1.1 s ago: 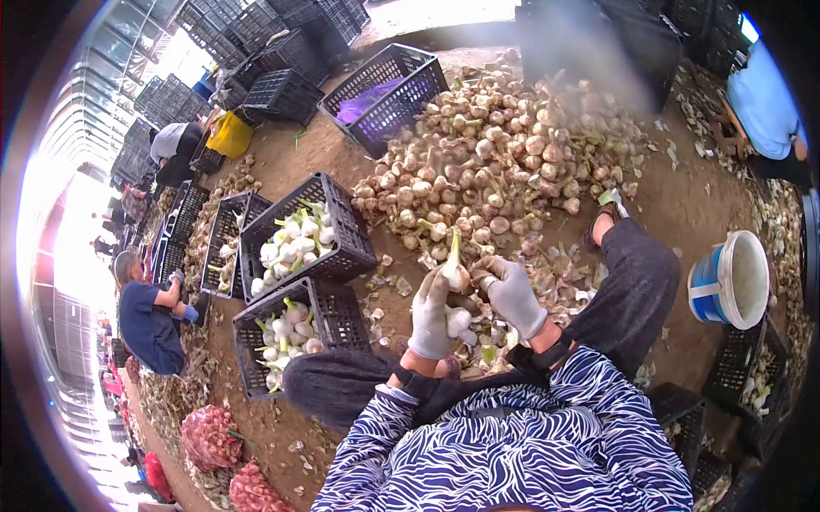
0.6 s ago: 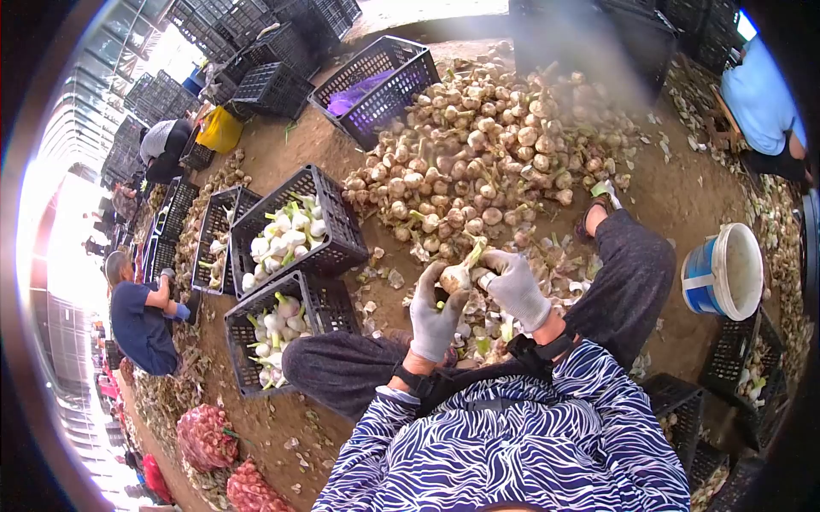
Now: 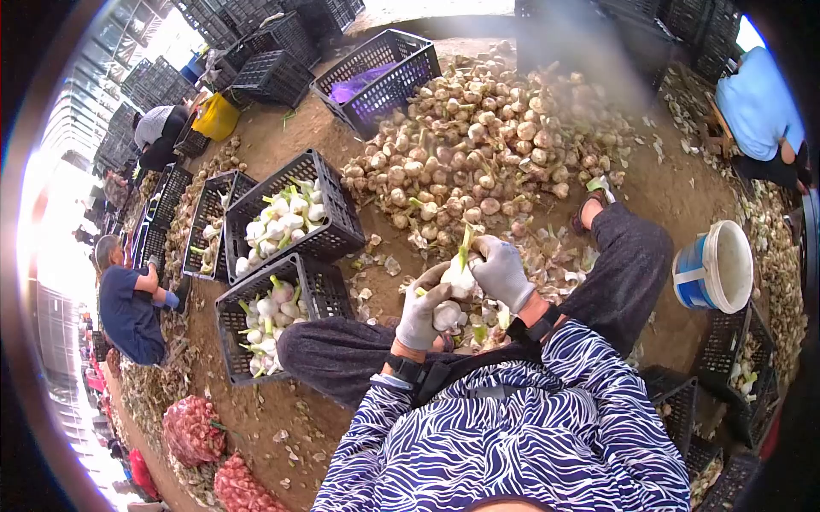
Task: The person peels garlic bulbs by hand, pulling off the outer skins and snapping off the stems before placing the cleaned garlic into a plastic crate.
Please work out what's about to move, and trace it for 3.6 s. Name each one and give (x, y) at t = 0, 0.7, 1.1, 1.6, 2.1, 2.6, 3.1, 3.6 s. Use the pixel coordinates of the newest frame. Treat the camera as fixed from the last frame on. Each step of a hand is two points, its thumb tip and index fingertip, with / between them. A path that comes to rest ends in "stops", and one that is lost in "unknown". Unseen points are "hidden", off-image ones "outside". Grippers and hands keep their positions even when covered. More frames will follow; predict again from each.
garlic bulb with long green stem: (459, 278) (449, 285) (459, 297) (465, 277) (467, 275) (469, 275) (443, 274) (410, 283)
white peeled garlic bulb: (446, 315) (438, 322) (441, 326) (454, 311) (453, 313) (453, 315) (445, 312) (419, 309)
left hand: (445, 285)/(455, 262) (440, 300)/(439, 273) (449, 309)/(452, 283) (452, 289)/(447, 275) (448, 274)/(451, 271) (461, 286)/(450, 256) (433, 277)/(439, 263) (397, 282)/(417, 273)
right hand: (470, 256)/(469, 248) (475, 268)/(465, 261) (501, 250)/(504, 237) (469, 286)/(465, 271) (473, 284)/(476, 265) (478, 278)/(469, 266) (458, 276)/(463, 262) (478, 266)/(458, 256)

